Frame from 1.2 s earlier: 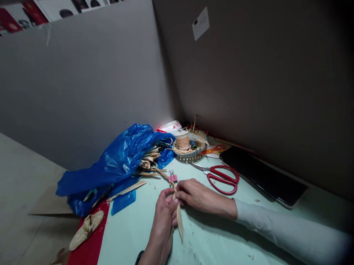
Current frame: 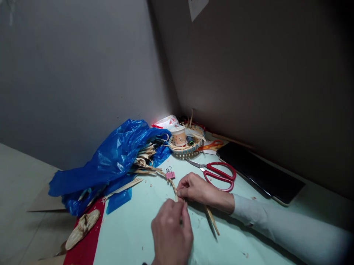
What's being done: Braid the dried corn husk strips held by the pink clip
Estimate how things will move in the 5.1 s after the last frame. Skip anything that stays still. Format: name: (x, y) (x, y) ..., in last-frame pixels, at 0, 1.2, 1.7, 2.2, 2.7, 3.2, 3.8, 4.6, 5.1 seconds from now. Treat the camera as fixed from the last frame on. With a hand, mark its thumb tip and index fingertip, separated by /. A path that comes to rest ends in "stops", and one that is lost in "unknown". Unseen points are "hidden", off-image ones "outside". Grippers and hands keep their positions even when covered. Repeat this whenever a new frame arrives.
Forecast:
long corn husk strip: (235, 141) (235, 141) (235, 141) (235, 141) (235, 141) (235, 141) (235, 141) (235, 141) (229, 135)
right hand: (180, 194)/(178, 200) (187, 199)/(188, 203) (179, 198)/(183, 201) (177, 192)/(181, 202) (183, 195)/(188, 205) (181, 195)/(180, 204) (185, 195)/(183, 204) (195, 192)/(194, 193) (212, 141)/(212, 136)

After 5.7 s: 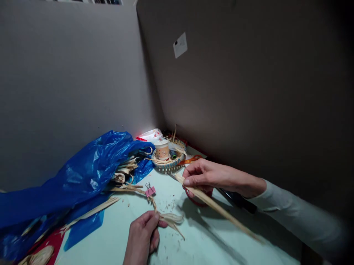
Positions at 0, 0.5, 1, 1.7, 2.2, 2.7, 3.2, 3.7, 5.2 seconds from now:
long corn husk strip: (216, 206) (180, 202) (173, 210) (166, 219) (166, 219) (164, 217) (164, 219) (163, 219) hidden
left hand: (161, 209)/(164, 226) (160, 211)/(163, 223) (161, 213)/(164, 223) (162, 215)/(165, 217) (162, 213)/(163, 217) (162, 214)/(162, 217) (161, 214)/(162, 215) (161, 213)/(162, 214) (160, 217)/(156, 212)
right hand: (182, 183)/(192, 190) (189, 171)/(192, 180) unknown

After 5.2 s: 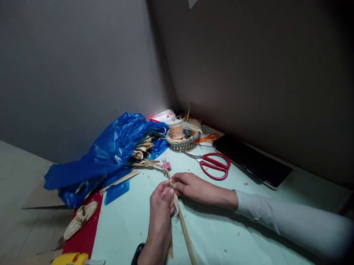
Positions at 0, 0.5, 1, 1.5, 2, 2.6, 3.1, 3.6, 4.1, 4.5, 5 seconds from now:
corn husk braid: (170, 180) (173, 184) (173, 182) (174, 180) (175, 181) (174, 184) (173, 184) (174, 184) (174, 184) (177, 182) (177, 184)
left hand: (178, 185)/(173, 182) (173, 192)/(175, 198) (178, 220)/(181, 193) (178, 182)/(177, 182) (181, 185)/(180, 198) (182, 187)/(182, 192) (182, 188)/(182, 190) (179, 191)/(177, 197) (184, 204)/(190, 198) (175, 190)/(176, 191) (184, 188)/(181, 199)
right hand: (173, 185)/(177, 193) (177, 187)/(178, 197) (175, 186)/(176, 197) (177, 184)/(178, 192) (185, 184)/(190, 192) (181, 201)/(181, 204) (175, 183)/(179, 193) (181, 189)/(182, 195) (181, 191)/(183, 195) (181, 186)/(182, 190) (187, 189)/(189, 194)

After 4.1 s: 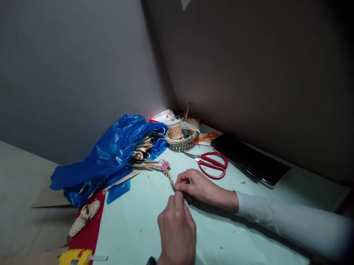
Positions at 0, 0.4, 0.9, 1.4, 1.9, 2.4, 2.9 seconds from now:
left hand: (182, 202)/(188, 197) (173, 190)/(174, 190) (182, 187)/(179, 198) (179, 190)/(180, 193) (180, 191)/(179, 190) (176, 192)/(169, 188) (176, 194)/(178, 204)
right hand: (179, 190)/(180, 194) (178, 186)/(179, 189) (185, 188)/(187, 194) (189, 212)/(179, 207) (176, 194)/(177, 199) (177, 191)/(182, 202) (180, 193)/(185, 200)

